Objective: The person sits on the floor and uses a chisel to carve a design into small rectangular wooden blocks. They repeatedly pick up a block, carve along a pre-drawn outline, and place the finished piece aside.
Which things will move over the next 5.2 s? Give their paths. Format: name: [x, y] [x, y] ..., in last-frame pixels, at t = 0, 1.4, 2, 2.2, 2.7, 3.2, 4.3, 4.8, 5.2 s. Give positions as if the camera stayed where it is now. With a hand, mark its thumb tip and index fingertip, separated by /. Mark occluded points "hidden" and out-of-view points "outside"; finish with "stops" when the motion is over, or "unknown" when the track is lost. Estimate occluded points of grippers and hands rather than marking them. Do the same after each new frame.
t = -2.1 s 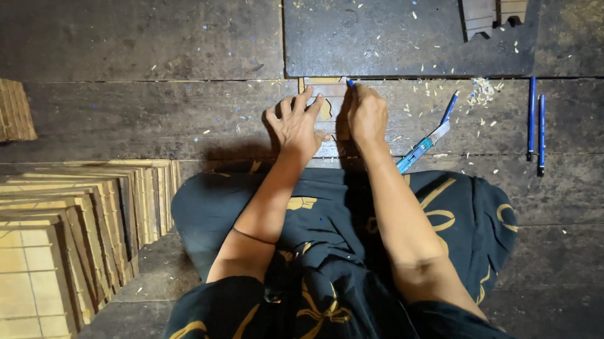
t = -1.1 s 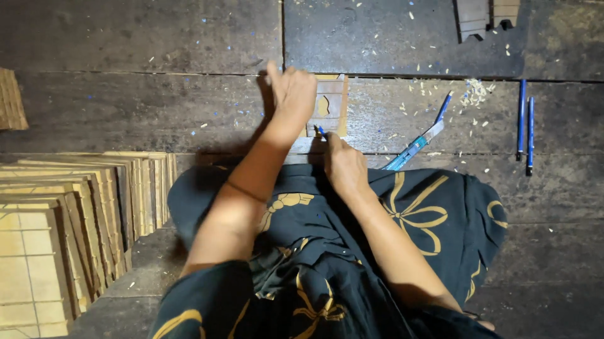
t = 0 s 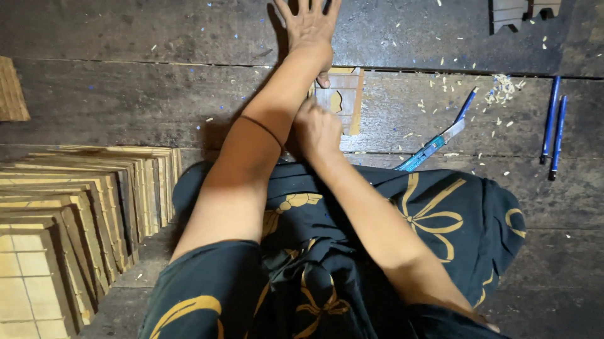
short blue pencil: hidden [377, 114] [353, 113] [352, 113] [353, 114] [353, 80] hidden hidden [323, 117]
left hand: [325, 81]/outside [325, 103]/[328, 69] [329, 138]/[322, 88] [331, 137]/[322, 87] [327, 137]/[321, 87] [319, 127]/[319, 88] [310, 117]/[320, 87] [308, 115]/[310, 115] [320, 82]/[332, 31]
right hand: [301, 122]/[309, 114] [368, 120]/[375, 113] [338, 130]/[355, 103] [338, 130]/[354, 103] [337, 130]/[354, 104] [356, 88]/[354, 81] [358, 61]/[354, 62] [361, 86]/[359, 73] [325, 130]/[327, 115]

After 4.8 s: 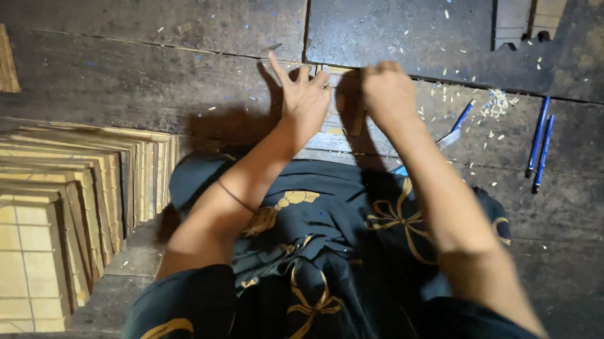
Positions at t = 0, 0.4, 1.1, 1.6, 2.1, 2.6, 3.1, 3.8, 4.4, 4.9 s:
short blue pencil: hidden [330, 118] hidden hidden [333, 138] [333, 136] [333, 134] [359, 135] [345, 97] [341, 101]
grey stencil template with cutout: [338, 104] [344, 101] [350, 97] [343, 103] [341, 102] [342, 100] [342, 101] [340, 101] [344, 88] [341, 91]
left hand: [315, 115]/[317, 115] [329, 84]/[346, 35] [324, 78]/[365, 6] [328, 89]/[358, 24] [330, 121]/[333, 83] [328, 121]/[333, 80] [318, 113]/[332, 81] [322, 118]/[332, 81] [324, 113]/[331, 84] [318, 113]/[331, 82]
right hand: [370, 92]/[369, 79] [331, 132]/[334, 117] [313, 105]/[316, 95] [331, 164]/[333, 157] [334, 149]/[336, 138] [330, 155]/[330, 156] [333, 146]/[336, 143] [359, 142]/[360, 140] [346, 105]/[346, 100] [347, 104]/[346, 109]

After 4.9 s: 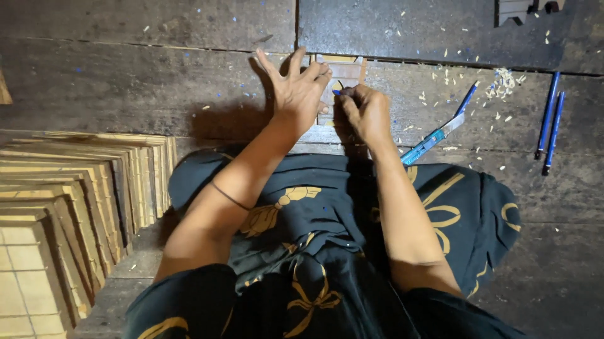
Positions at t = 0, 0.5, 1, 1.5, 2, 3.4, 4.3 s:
grey stencil template with cutout: [340, 82] [341, 82] [336, 90] [343, 85] [347, 80] [354, 79] [338, 94]
left hand: [317, 106]/[329, 72] [317, 102]/[331, 72] [321, 100]/[330, 72] [329, 111]/[331, 73] [323, 95]/[332, 76] [315, 95]/[333, 75] [326, 113]/[330, 76]
right hand: [346, 96]/[346, 101] [349, 99]/[358, 110] [351, 102]/[348, 99] [347, 113]/[349, 97] [337, 103]/[345, 89] [328, 95]/[323, 94] [347, 96]/[346, 92]

